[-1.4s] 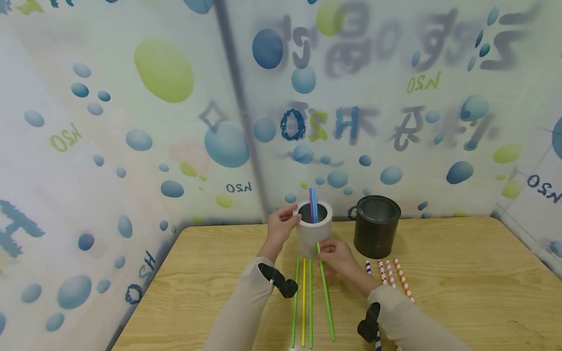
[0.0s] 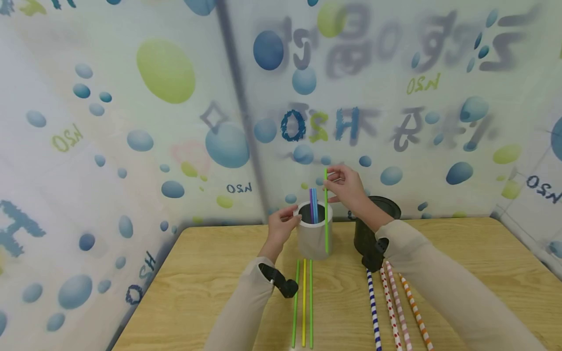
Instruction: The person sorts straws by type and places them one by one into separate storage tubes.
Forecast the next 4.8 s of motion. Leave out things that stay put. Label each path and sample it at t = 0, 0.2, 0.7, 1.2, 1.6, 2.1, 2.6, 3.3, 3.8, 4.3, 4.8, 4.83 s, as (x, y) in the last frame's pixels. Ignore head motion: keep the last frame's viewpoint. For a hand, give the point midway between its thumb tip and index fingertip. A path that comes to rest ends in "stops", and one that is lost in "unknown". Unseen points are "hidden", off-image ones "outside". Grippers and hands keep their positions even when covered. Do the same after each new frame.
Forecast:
green plastic straw: (327, 212) (325, 199) (321, 182) (324, 194) (323, 201) (320, 205) stops
right hand: (320, 176) (318, 164) (315, 149) (317, 171) (319, 187) (316, 196) (316, 196) (319, 210) (315, 236) (312, 256) (307, 266) (307, 267)

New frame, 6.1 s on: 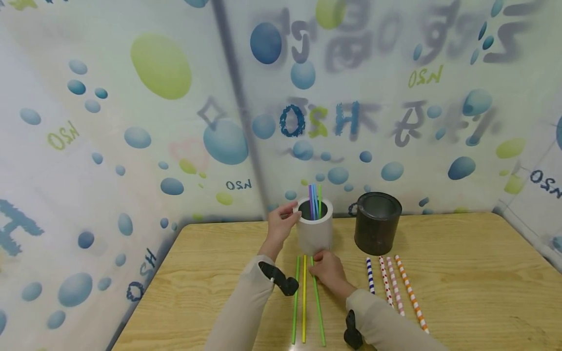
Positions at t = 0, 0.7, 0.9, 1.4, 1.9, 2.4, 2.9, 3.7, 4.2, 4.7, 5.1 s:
green plastic straw: (318, 300) (321, 300) (323, 300) (325, 294) (327, 277) (331, 263) (332, 218) (327, 177) (324, 191) (322, 199) (323, 201)
right hand: (307, 265) (308, 265) (307, 265) (312, 256) (316, 238) (320, 223) (325, 183) (325, 145) (318, 170) (318, 187) (320, 192)

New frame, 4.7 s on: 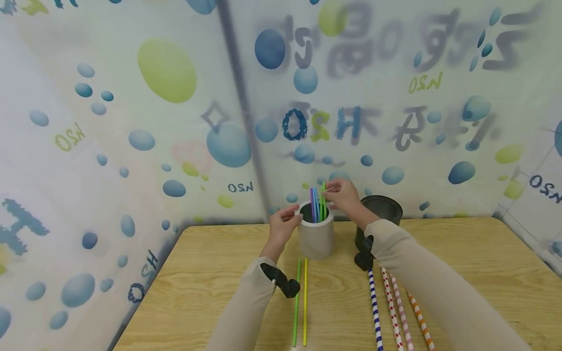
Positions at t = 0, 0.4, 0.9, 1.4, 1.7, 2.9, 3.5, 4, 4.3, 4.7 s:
right hand: (320, 190) (321, 195) (321, 197) (324, 203) (327, 218) (306, 259) (301, 267) stops

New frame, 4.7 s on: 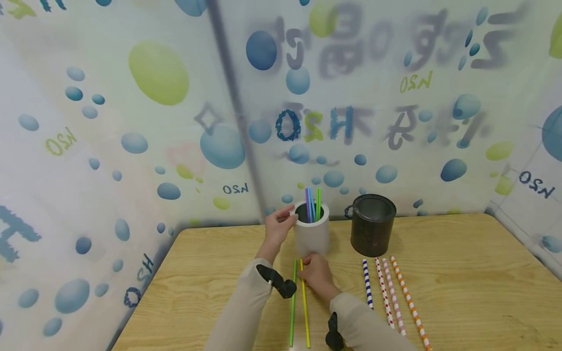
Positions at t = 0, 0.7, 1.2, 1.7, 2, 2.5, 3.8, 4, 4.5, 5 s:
yellow plastic straw: (305, 303) (308, 303) (314, 301) (315, 289) (318, 283) (327, 264) (325, 181) (327, 180) (326, 191) (322, 201)
right hand: (296, 270) (298, 270) (298, 267) (304, 253) (307, 247) (314, 229) (321, 151) (324, 152) (324, 172) (318, 193)

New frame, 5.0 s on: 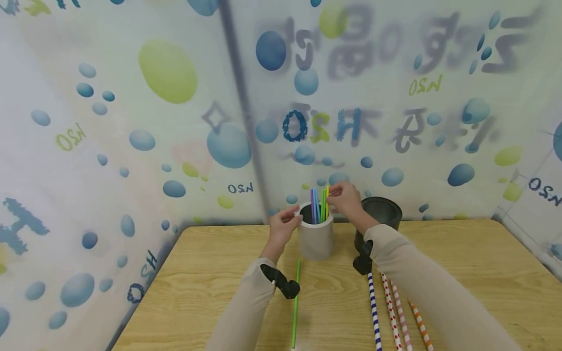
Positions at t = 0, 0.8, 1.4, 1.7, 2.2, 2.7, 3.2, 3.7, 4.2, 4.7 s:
right hand: (323, 195) (323, 200) (322, 219) (318, 234) (309, 248) (298, 260) (294, 268) stops

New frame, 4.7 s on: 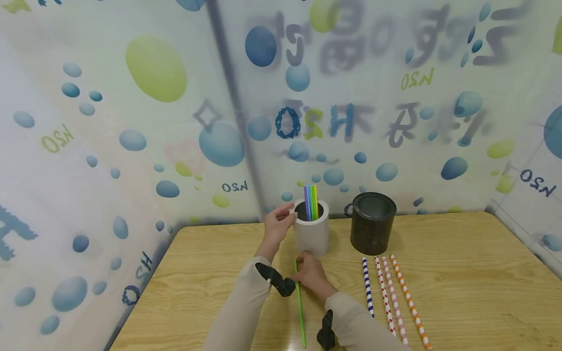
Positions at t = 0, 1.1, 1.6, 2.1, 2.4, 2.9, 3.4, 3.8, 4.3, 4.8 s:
green plastic straw: (300, 303) (305, 297) (308, 292) (313, 273) (319, 249) (323, 208) (321, 175) (322, 186) (321, 196) (318, 200)
right hand: (289, 269) (290, 268) (294, 258) (301, 238) (305, 215) (313, 178) (315, 150) (318, 163) (317, 182) (315, 193)

